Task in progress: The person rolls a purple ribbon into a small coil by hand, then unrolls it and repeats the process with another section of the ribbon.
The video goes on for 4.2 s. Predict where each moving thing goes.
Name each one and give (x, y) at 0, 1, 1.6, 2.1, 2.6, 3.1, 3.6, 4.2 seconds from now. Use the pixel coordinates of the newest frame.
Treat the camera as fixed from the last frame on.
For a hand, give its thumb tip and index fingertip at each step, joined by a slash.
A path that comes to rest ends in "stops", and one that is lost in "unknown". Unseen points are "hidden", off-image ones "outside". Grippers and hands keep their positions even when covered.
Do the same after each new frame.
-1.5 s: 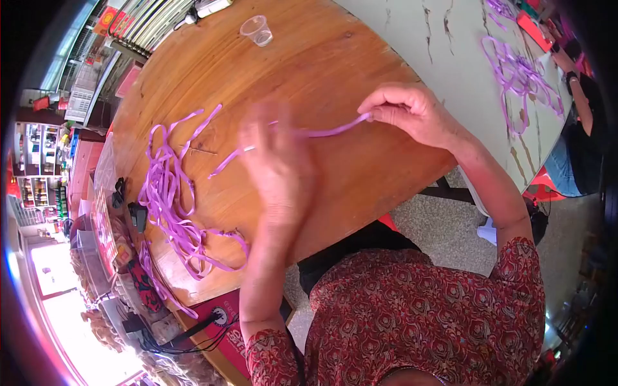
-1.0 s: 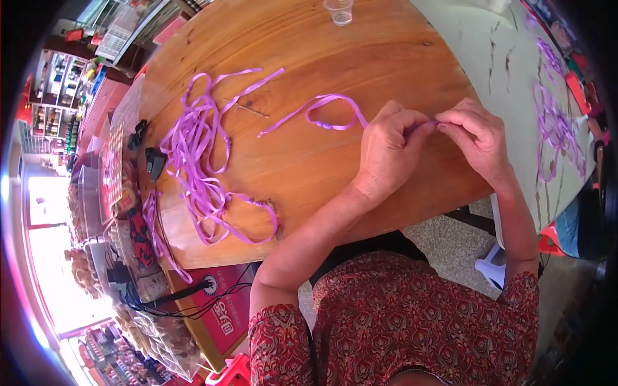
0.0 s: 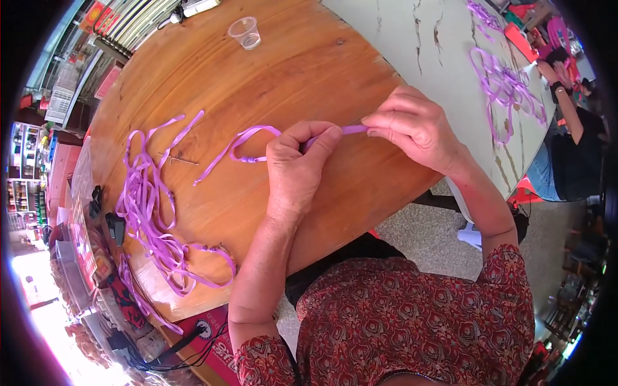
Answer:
purple ribbon lanyard with plastic clasp: (255, 128) (255, 129) (255, 129) (260, 133) (263, 132) (264, 130) (264, 128) (272, 134)
left hand: (334, 133)/(334, 130) (343, 131)/(341, 126) (344, 131)/(342, 121) (344, 131)/(345, 127) (347, 137)/(348, 132) (344, 131)/(342, 129) (339, 131)/(335, 127) (330, 136)/(332, 129)
right hand: (376, 132)/(370, 119) (381, 136)/(365, 136) (357, 128)/(340, 113) (357, 133)/(348, 117) (368, 143)/(351, 128) (361, 129)/(355, 108) (352, 128)/(352, 122) (349, 125)/(343, 116)

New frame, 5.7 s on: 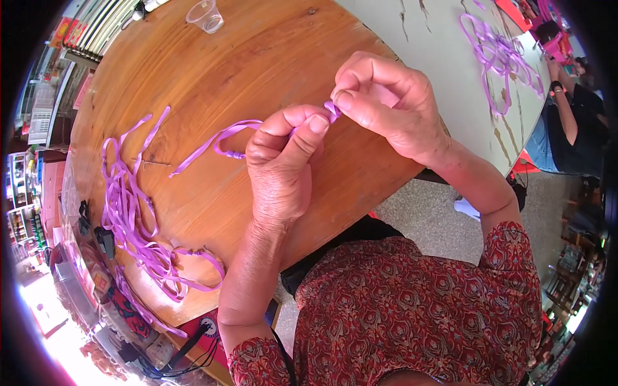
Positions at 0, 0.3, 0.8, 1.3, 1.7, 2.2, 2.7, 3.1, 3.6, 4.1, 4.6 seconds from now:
purple ribbon lanyard with plastic clasp: (238, 125) (237, 125) (236, 125) (237, 125) (238, 125) (235, 122) (224, 121) (283, 99) (206, 129) stops
left hand: (318, 123)/(319, 114) (311, 122)/(312, 115) (308, 117)/(313, 111) (308, 119)/(313, 114) (314, 120)/(317, 115) (315, 116)/(315, 112) (288, 106)/(289, 109) (267, 100)/(267, 102) (275, 102)/(275, 105) (275, 99)/(273, 102) (285, 96)/(281, 93)
right hand: (345, 101)/(343, 95) (347, 94)/(344, 92) (359, 87)/(350, 72) (343, 117)/(339, 94) (357, 93)/(356, 88) (347, 129)/(335, 107) (359, 93)/(357, 82) (397, 56)/(391, 35) (344, 116)/(334, 98) (344, 132)/(334, 126) (328, 81)/(295, 66)

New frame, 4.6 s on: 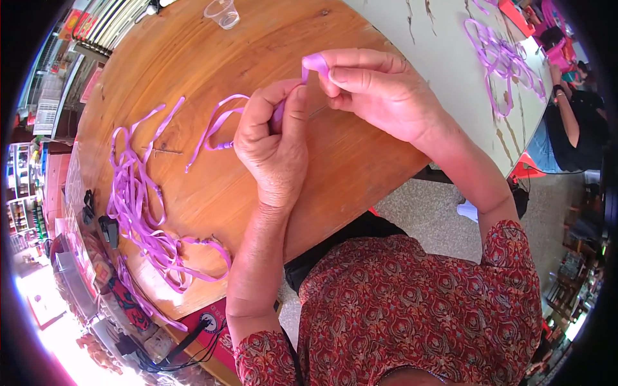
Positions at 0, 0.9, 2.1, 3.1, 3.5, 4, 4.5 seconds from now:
purple ribbon lanyard with plastic clasp: (222, 118) (228, 122) (236, 113) stops
left hand: (300, 89)/(296, 86) (301, 96)/(301, 89) (308, 97)/(305, 91) (309, 104)/(305, 93) (302, 101)/(301, 92) (306, 103)/(304, 94) (316, 107)/(310, 94)
right hand: (341, 76)/(310, 61) (326, 95)/(311, 79) (325, 108)/(329, 85) (324, 84)/(319, 90) (327, 85)/(318, 77) (329, 96)/(326, 92) (338, 82)/(332, 80)

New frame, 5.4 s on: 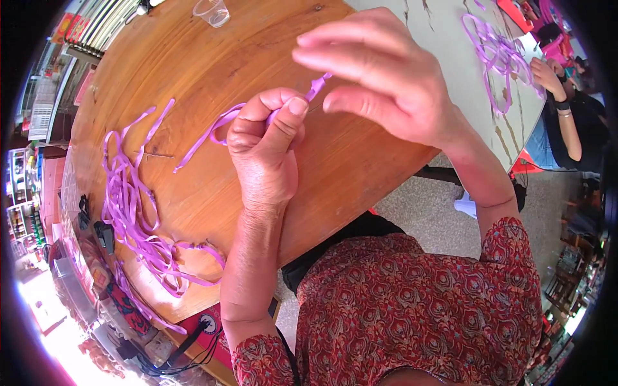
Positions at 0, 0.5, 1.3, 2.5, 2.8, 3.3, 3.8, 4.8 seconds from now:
purple ribbon lanyard with plastic clasp: (224, 118) (226, 114) (250, 101) (220, 243) (236, 272) (219, 199) (216, 187) (216, 202)
left hand: (298, 104)/(295, 98) (327, 110)/(326, 112) (222, 132)/(223, 120) (227, 244)/(193, 238) (229, 269)/(216, 270) (140, 298)/(140, 297) (134, 306)/(135, 302) (115, 291)/(120, 285)
right hand: (332, 92)/(313, 53) (381, 107)/(375, 92) (368, 57)/(355, 36) (239, 248)/(203, 250) (257, 257)/(235, 274) (454, 38)/(444, 21) (496, 7)/outside outside

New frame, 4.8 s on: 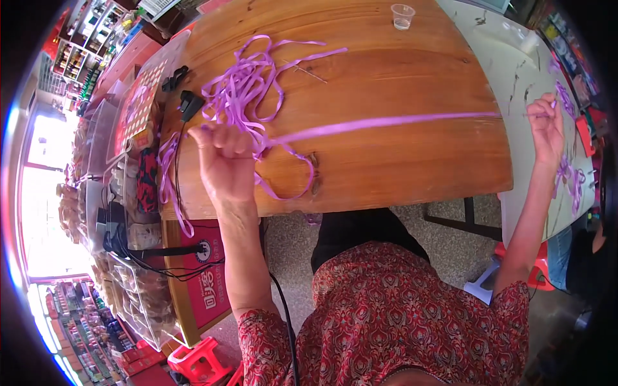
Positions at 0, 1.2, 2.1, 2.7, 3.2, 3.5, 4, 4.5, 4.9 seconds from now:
purple ribbon lanyard with plastic clasp: (372, 123) (405, 152) (400, 149) (404, 150) (420, 134) (402, 128) (406, 130) (455, 141) (461, 140)
left hand: (191, 134)/(206, 130) (387, 144)/(391, 142) (403, 156)/(401, 143) (391, 149)/(398, 135) (392, 138)/(397, 118) (372, 123)/(383, 113) (379, 126)/(390, 116) (382, 127)/(393, 119) (387, 129)/(398, 125)
right hand: (556, 105)/(551, 88) (421, 144)/(423, 128) (412, 157)/(416, 132) (413, 146)/(415, 125) (408, 140)/(412, 121) (406, 174)/(414, 145) (389, 172)/(395, 150) (384, 178)/(389, 157) (395, 170)/(402, 163)

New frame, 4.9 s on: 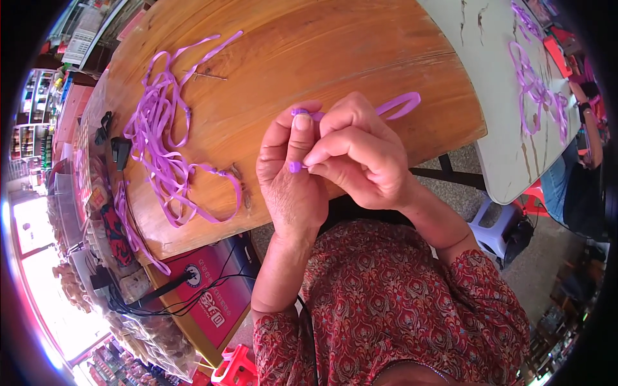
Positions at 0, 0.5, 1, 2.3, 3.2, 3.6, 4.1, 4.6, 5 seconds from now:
purple ribbon lanyard with plastic clasp: (396, 102) (305, 121) (330, 136) (334, 131) (317, 135) (327, 132) (324, 135) (326, 135) (329, 134)
left hand: (292, 119)/(308, 107) (95, 172)/(116, 144) (295, 139)/(299, 128) (333, 154)/(329, 144) (363, 186)/(355, 164) (375, 179)/(369, 163) (372, 191)/(358, 168) (379, 200)/(371, 185) (376, 193)/(374, 185)
right hand: (312, 169)/(319, 159) (471, 61)/(450, 39) (363, 122)/(357, 98) (349, 157)/(346, 134) (371, 187)/(369, 167) (380, 179)/(378, 156) (377, 190)/(374, 165) (383, 196)/(381, 174) (381, 192)/(378, 170)

